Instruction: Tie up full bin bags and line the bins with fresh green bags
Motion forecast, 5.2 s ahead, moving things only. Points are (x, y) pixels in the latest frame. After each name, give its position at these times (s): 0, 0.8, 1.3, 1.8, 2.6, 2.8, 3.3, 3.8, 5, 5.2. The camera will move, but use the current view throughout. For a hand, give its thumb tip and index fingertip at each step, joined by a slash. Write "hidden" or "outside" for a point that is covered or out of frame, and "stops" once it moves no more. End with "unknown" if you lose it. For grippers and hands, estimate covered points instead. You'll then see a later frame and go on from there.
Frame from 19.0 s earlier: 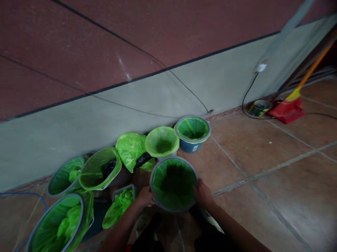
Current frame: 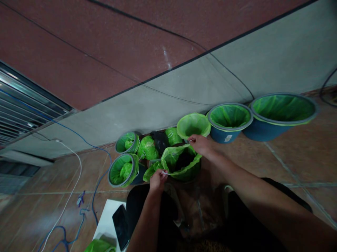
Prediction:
left hand: (163, 170)/(162, 174) (166, 150)/(167, 143) (175, 157)/(178, 160) (170, 156)/(174, 158) (182, 161)/(187, 168) (181, 160)/(186, 167) (180, 162)/(181, 163) (180, 165)/(184, 162) (177, 163)/(180, 165) (174, 164)/(177, 164)
right hand: (191, 142)/(186, 142) (170, 159)/(170, 160) (172, 149)/(174, 153) unknown

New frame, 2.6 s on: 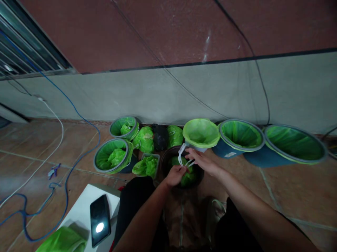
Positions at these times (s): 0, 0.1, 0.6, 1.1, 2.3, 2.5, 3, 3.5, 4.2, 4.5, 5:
green bin bag with white drawstring: (186, 173) (186, 173) (182, 169) (184, 169) (180, 164) (181, 164) (182, 166) stops
left hand: (187, 167)/(190, 175) (186, 165)/(189, 173) (184, 167)/(184, 167) (183, 170)/(187, 167) (180, 167)/(183, 169) (176, 166)/(179, 168) (178, 157)/(178, 166) (188, 165)/(188, 169) (185, 164)/(182, 163) (183, 166)/(183, 163) (180, 164)/(179, 157)
right hand: (188, 150)/(185, 153) (186, 156)/(186, 164) (192, 174)/(192, 177) (185, 170)/(182, 170) (187, 158)/(193, 165) (189, 156)/(195, 163) (188, 157)/(195, 165) (188, 149)/(182, 157) (187, 166)/(187, 169) (187, 165)/(185, 167) (183, 164)/(182, 169)

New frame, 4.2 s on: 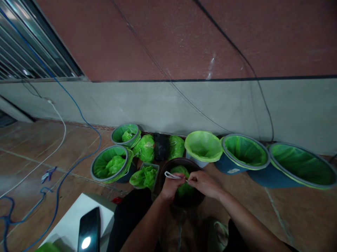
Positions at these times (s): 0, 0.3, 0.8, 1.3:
left hand: (187, 180)/(184, 178) (184, 181)/(185, 178) (181, 179)/(181, 171) (183, 179)/(182, 181)

